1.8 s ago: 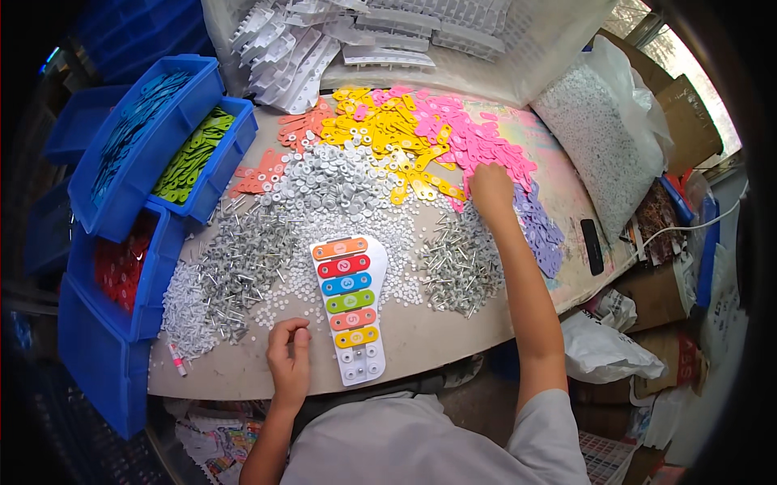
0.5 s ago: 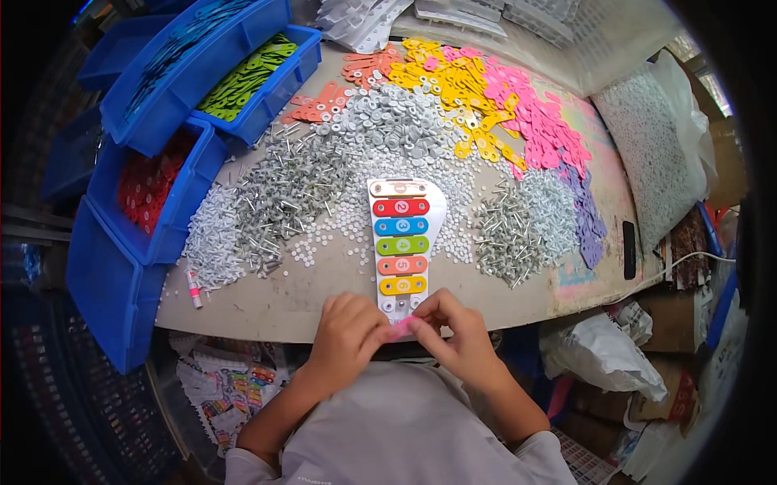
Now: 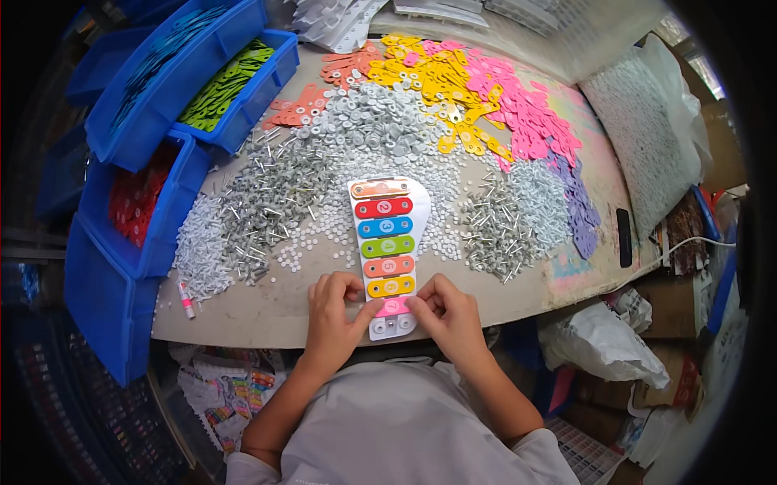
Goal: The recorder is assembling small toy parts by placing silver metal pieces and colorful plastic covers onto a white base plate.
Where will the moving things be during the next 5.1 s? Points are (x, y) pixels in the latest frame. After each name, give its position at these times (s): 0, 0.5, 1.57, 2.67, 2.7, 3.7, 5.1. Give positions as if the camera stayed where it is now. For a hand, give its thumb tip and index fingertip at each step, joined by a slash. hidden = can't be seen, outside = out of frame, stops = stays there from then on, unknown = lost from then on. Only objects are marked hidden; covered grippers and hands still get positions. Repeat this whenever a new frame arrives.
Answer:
purple xylophone bar: hidden hidden (381, 346) (392, 325) stops
left hand: (377, 306)/(358, 290) (380, 342)/(353, 292) (374, 351)/(368, 349) (377, 325)/(362, 312) (378, 325)/(363, 312) (212, 289)/(207, 288) (238, 288)/(234, 290)
right hand: (410, 301)/(424, 303) (573, 248)/(579, 246) (395, 354)/(399, 340) (404, 319)/(415, 318) (404, 319)/(414, 318) (552, 252)/(555, 251) (566, 259)/(563, 262)

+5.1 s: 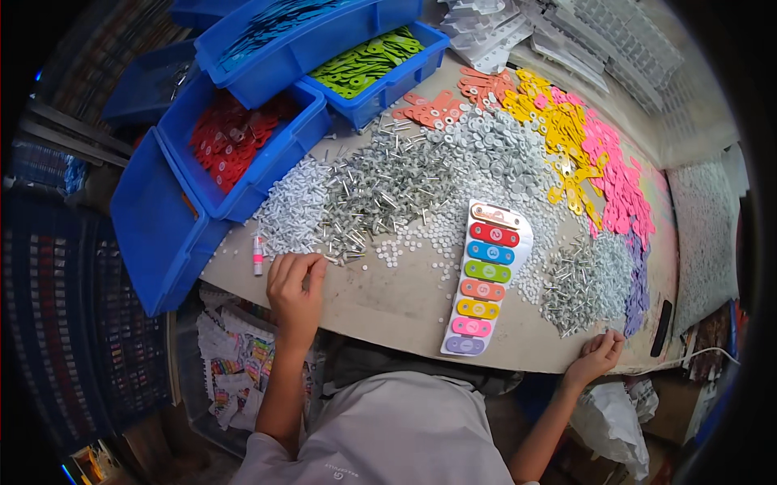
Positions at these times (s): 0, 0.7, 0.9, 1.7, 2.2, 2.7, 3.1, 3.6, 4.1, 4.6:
left hand: (321, 261)/(317, 261) (323, 262)/(320, 259) (330, 258)/(327, 259) (477, 203)/(468, 204) (478, 205)/(462, 208) (465, 230)/(453, 222) (344, 230)/(346, 225) (316, 241)/(320, 232) (317, 232)/(313, 223) (324, 215)/(323, 209)
right hand: (613, 332)/(609, 334) (527, 226)/(526, 233) (522, 221)/(522, 232) (518, 214)/(522, 217) (504, 216)/(521, 240) (555, 215)/(553, 218) (617, 266)/(624, 253) (625, 266)/(628, 258) (632, 270)/(635, 266) (524, 238)/(533, 234)

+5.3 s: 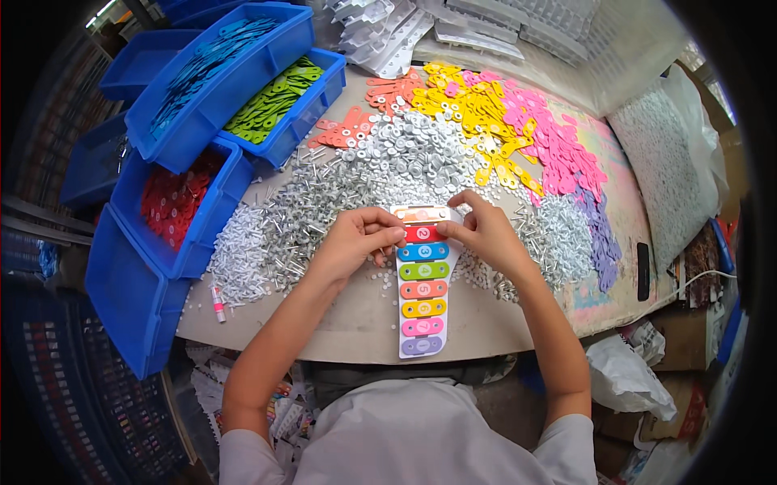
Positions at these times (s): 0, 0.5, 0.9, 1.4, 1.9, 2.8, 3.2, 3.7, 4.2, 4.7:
left hand: (400, 231)/(401, 227) (411, 233)/(391, 216) (415, 230)/(396, 225) (380, 240)/(364, 229) (264, 253)/(257, 255) (399, 249)/(403, 244) (407, 255)/(404, 253) (415, 248)/(401, 225) (417, 252)/(403, 222) (260, 257)/(256, 252)
right hand: (442, 229)/(454, 213) (435, 232)/(454, 222) (434, 234)/(454, 224) (509, 206)/(513, 196) (577, 241)/(581, 236) (454, 242)/(458, 235) (444, 251)/(452, 245) (437, 250)/(454, 220) (443, 248)/(457, 222) (573, 243)/(576, 240)

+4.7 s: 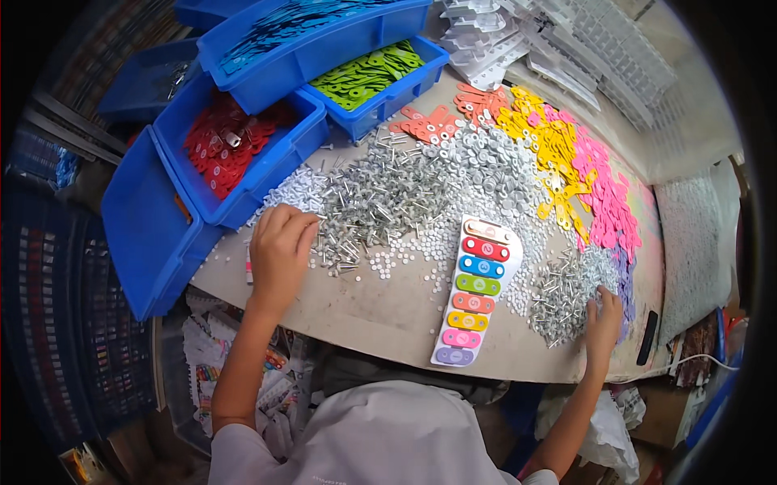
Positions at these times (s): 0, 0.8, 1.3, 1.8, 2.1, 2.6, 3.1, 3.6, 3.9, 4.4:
left hand: (314, 226)/(312, 220) (311, 219)/(317, 210) (322, 210)/(319, 208) (454, 284)/(458, 282) (455, 282)/(457, 274) (463, 281)/(452, 267) (464, 278)/(455, 265) (317, 202)/(313, 196) (307, 206)/(304, 201) (401, 291)/(400, 288)
right hand: (600, 295)/(603, 294) (610, 294)/(609, 290) (504, 287)/(501, 286) (496, 287)/(493, 291) (490, 289)/(499, 294) (488, 284)/(482, 288) (490, 281)/(488, 283) (592, 302)/(601, 289) (589, 301)/(594, 293) (589, 295)/(592, 294)

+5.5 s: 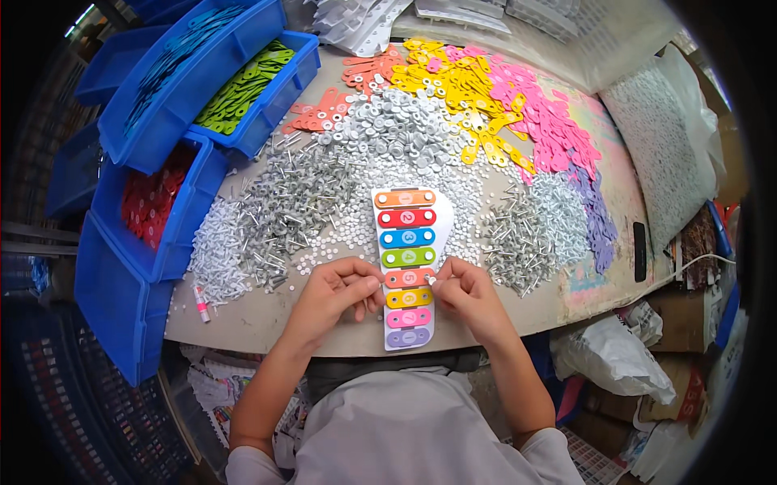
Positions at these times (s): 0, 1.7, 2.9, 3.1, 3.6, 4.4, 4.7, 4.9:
left hand: (374, 282)/(380, 278) (242, 211)/(238, 209) (355, 295)/(348, 285) (364, 296)/(365, 291) (395, 304)/(392, 285) (398, 294)/(385, 261) (364, 308)/(357, 279) (320, 293)/(322, 291)
right hand: (434, 283)/(440, 289) (554, 236)/(558, 227) (436, 292)/(440, 287) (426, 291)/(432, 289) (426, 294)/(435, 290) (417, 292)/(426, 295) (555, 259)/(556, 257) (571, 271)/(574, 268)

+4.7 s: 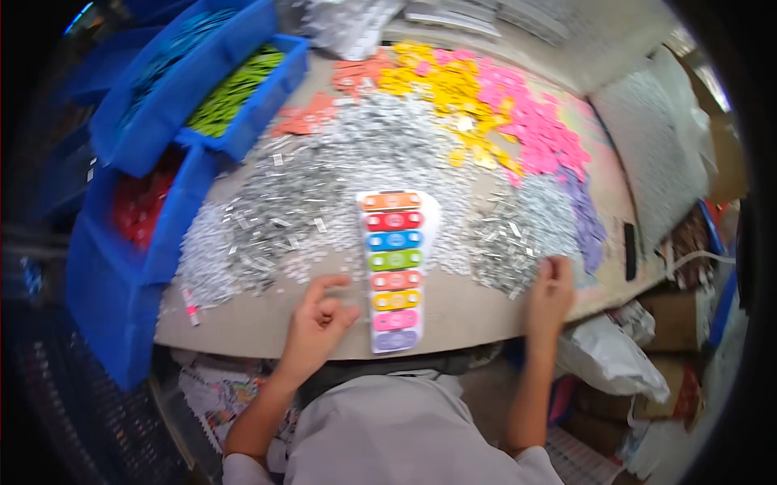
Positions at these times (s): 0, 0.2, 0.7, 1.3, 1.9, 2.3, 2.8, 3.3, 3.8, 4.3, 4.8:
left hand: (355, 311)/(348, 282) (311, 296)/(313, 294) (231, 255)/(226, 250) (215, 258)/(222, 258) (382, 329)/(384, 324) (392, 320)/(370, 277) (385, 317)/(367, 277) (363, 323)/(346, 287) (224, 259)/(222, 253) (242, 263)/(241, 261) (335, 333)/(332, 328)
right hand: (546, 263)/(547, 261) (562, 275)/(565, 272) (551, 270)/(551, 269) (431, 322)/(423, 319) (418, 320)/(426, 317) (412, 322)/(416, 327) (402, 316)/(401, 319) (510, 266)/(510, 263) (570, 258)/(573, 254) (576, 260)/(576, 261) (464, 302)/(475, 308)

